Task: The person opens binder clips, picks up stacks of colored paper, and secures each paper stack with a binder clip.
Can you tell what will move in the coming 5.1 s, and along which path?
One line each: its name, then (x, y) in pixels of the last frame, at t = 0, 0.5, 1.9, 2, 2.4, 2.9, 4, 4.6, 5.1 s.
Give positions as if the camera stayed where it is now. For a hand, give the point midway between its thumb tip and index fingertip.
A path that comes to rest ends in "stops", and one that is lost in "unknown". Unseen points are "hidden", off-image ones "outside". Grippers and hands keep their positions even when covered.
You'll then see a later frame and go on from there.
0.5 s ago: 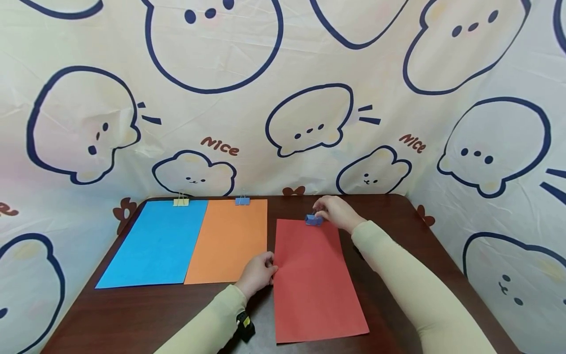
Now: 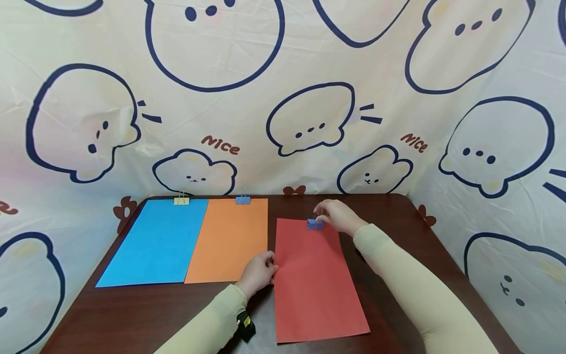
red paper stack: (315, 274) (315, 275) (316, 275) (316, 275) (316, 276) (315, 277) (314, 273) (311, 263) (309, 256)
blue binder clip: (316, 224) (314, 226) (313, 226) (311, 227) (311, 227) (311, 228) (311, 225) (311, 218) (310, 214)
right hand: (310, 217) (310, 220) (307, 218) (307, 218) (307, 222) (300, 268) (299, 285) (298, 274) (296, 266)

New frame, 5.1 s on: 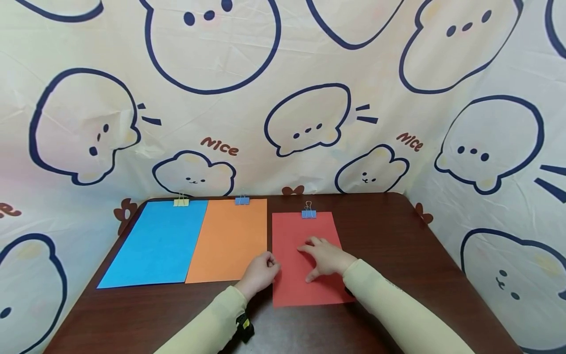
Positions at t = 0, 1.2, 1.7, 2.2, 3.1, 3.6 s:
red paper stack: (308, 255) (305, 246) (303, 242) (300, 238) stops
blue binder clip: (309, 213) (307, 207) (305, 205) (302, 201) stops
right hand: (295, 265) (293, 256) (291, 251) (289, 247) stops

